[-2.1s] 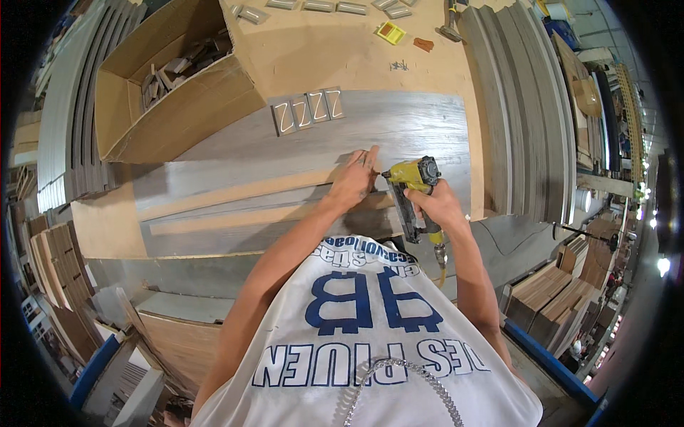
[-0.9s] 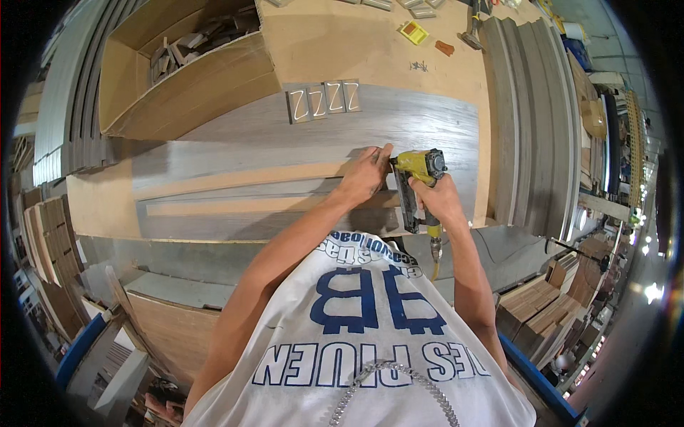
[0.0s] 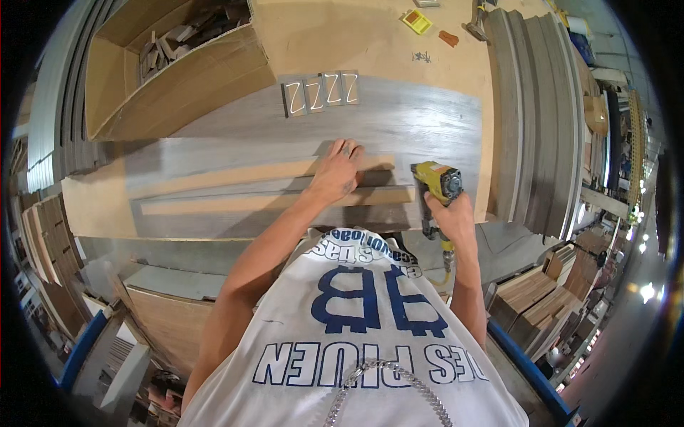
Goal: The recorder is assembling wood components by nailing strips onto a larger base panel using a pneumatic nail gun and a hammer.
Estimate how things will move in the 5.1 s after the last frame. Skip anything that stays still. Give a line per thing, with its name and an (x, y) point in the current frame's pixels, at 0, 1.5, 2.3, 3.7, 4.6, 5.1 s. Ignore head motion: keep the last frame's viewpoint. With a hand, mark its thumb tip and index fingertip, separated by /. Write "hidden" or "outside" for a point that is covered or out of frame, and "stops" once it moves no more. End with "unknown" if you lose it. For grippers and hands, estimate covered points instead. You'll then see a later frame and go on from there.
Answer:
yellow pneumatic nail gun: (437, 190) (397, 176) (450, 171) stops
long tan and gray wood strip: (254, 171) (240, 176) (257, 166) (257, 166) (224, 186) (336, 196)
long tan and gray wood strip: (267, 202) (267, 202) (271, 196) (302, 212) (230, 196) (328, 153)
left hand: (360, 176)/(359, 152) (360, 176)/(361, 152) (321, 211)/(315, 195) (354, 239)/(357, 205) (234, 204)/(238, 175) (260, 230)/(248, 200)
right hand: (428, 195)/(437, 200) (388, 183)/(402, 189) (414, 204)/(425, 177) (429, 240)/(448, 204) (374, 228)/(364, 187) (505, 174)/(479, 131)

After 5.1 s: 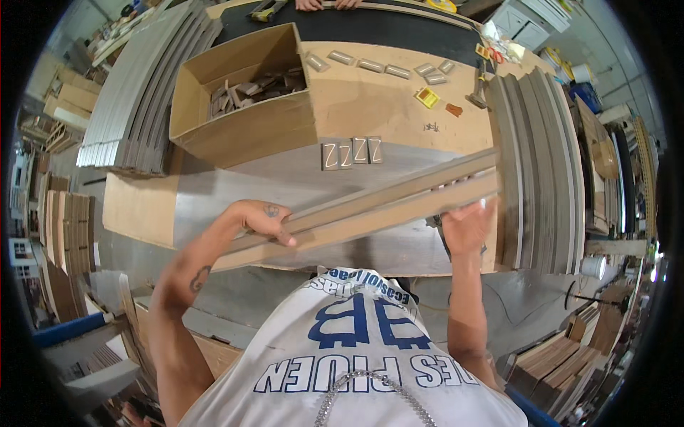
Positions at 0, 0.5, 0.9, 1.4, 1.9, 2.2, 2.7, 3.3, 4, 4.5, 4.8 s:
long tan and gray wood strip: (358, 224) (291, 238) (284, 226) (293, 244) (307, 245) stops
long tan and gray wood strip: (355, 202) (294, 212) stops
small gray block with glue zigzag: (375, 149) (375, 149) (376, 148) (402, 160) (411, 252) stops
left hand: (292, 250)/(284, 229) (286, 208)/(283, 188) (353, 257)/(354, 241) (364, 261)/(367, 240) (363, 261)/(369, 240) (367, 259)/(374, 237) (368, 257)/(374, 236) (369, 256)/(371, 234) (381, 261)/(391, 231) (376, 256)/(392, 230) (383, 258)/(393, 230)
right hand: (494, 202)/(471, 173) (426, 212)/(431, 211) (373, 167)/(389, 157) (399, 175)/(412, 171) (401, 263)/(407, 245) (401, 261)/(405, 244) (401, 260)/(404, 242) (401, 259)/(403, 241) (401, 262)/(416, 239) (401, 256)/(411, 243) (405, 256)/(414, 243)

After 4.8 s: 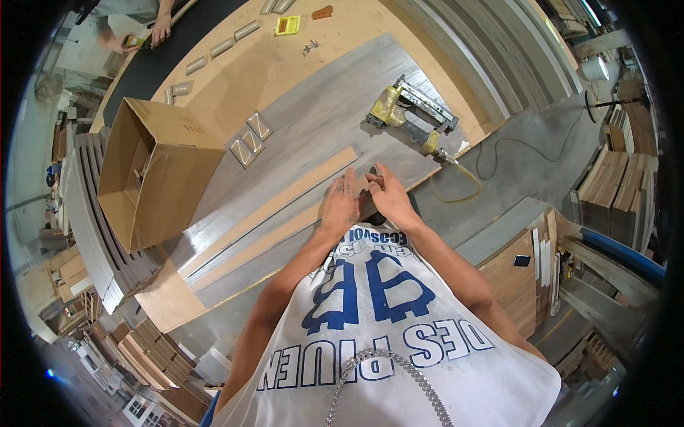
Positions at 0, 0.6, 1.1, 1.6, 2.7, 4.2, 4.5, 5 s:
yellow pneumatic nail gun: (409, 112) (405, 112) (397, 193) (398, 192) (413, 179) (382, 188) (382, 187) (417, 128)
left hand: (360, 200)/(348, 168) (365, 199)/(351, 169) (366, 200)/(355, 170) (363, 202)/(355, 169) (352, 208)/(341, 184) (364, 200)/(352, 178) (365, 201)/(355, 179) (301, 177)/(283, 166)
right hand: (375, 186)/(380, 164) (403, 135)/(415, 100) (395, 205)/(406, 193) (395, 201)/(409, 193) (408, 190)/(422, 183) (383, 200)/(394, 190) (382, 199)/(394, 189) (411, 158)/(416, 131)

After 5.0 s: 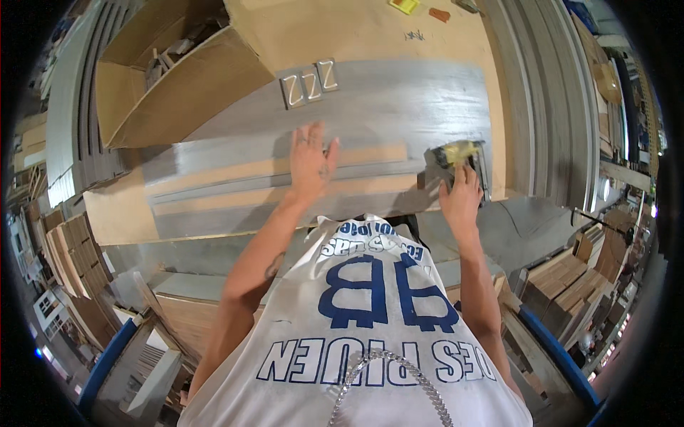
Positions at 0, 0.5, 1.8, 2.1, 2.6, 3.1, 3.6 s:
long tan and gray wood strip: (274, 168) (274, 168) (273, 167) (258, 163) (269, 163) stops
small gray block with glue zigzag: (293, 91) (293, 91) (391, 127) (387, 130) (397, 153) stops
left hand: (340, 148)/(327, 128) (306, 106)/(275, 93) (358, 175)/(357, 148) (351, 163)/(346, 137) (364, 168)/(362, 144) stops
right hand: (444, 185)/(461, 165) (405, 153)/(417, 132) (415, 137)/(416, 134) (406, 148)/(414, 127) (401, 166)/(400, 143) stops

